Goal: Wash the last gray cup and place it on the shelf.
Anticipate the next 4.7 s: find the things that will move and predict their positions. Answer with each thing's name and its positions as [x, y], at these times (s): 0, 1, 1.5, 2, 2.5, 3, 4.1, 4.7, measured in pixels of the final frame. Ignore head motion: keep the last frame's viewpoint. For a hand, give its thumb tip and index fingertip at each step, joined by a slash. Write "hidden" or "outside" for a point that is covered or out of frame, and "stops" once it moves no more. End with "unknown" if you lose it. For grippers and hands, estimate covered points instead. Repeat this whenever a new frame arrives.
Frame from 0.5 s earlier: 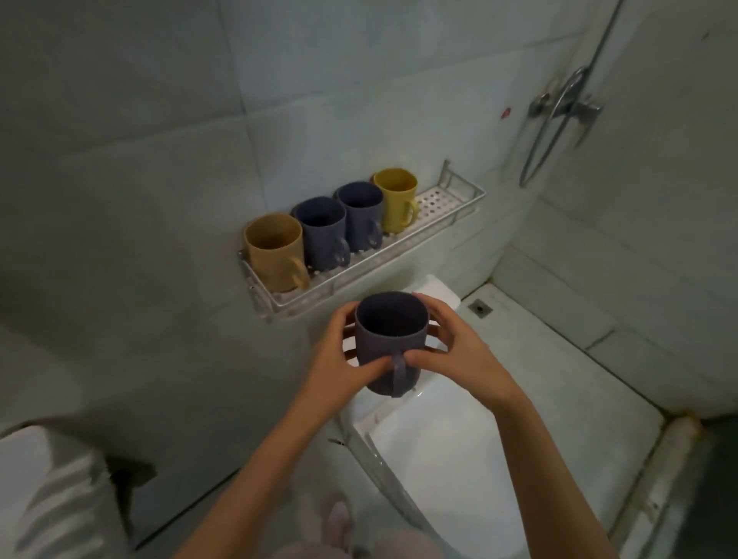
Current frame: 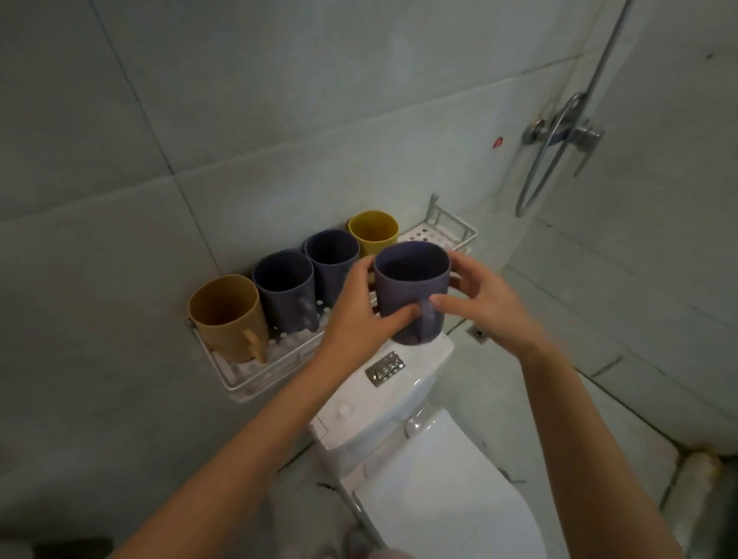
gray-purple cup with handle: [412, 290] [410, 224] [410, 226] [406, 228] [406, 228] [406, 228] [413, 220] [413, 220]
left hand: [418, 302]/[392, 252] [410, 221]/[394, 201] [411, 216]/[394, 203] [359, 243]/[368, 229] [227, 373]/[228, 350] [253, 328]/[240, 293] [370, 249]/[358, 218] [388, 249]/[387, 230]
right hand: [423, 300]/[423, 251] [422, 233]/[410, 202] [422, 238]/[421, 196] [408, 222]/[393, 192] [342, 333]/[327, 310] [310, 306]/[292, 275] [416, 210]/[408, 199] [421, 223]/[409, 218]

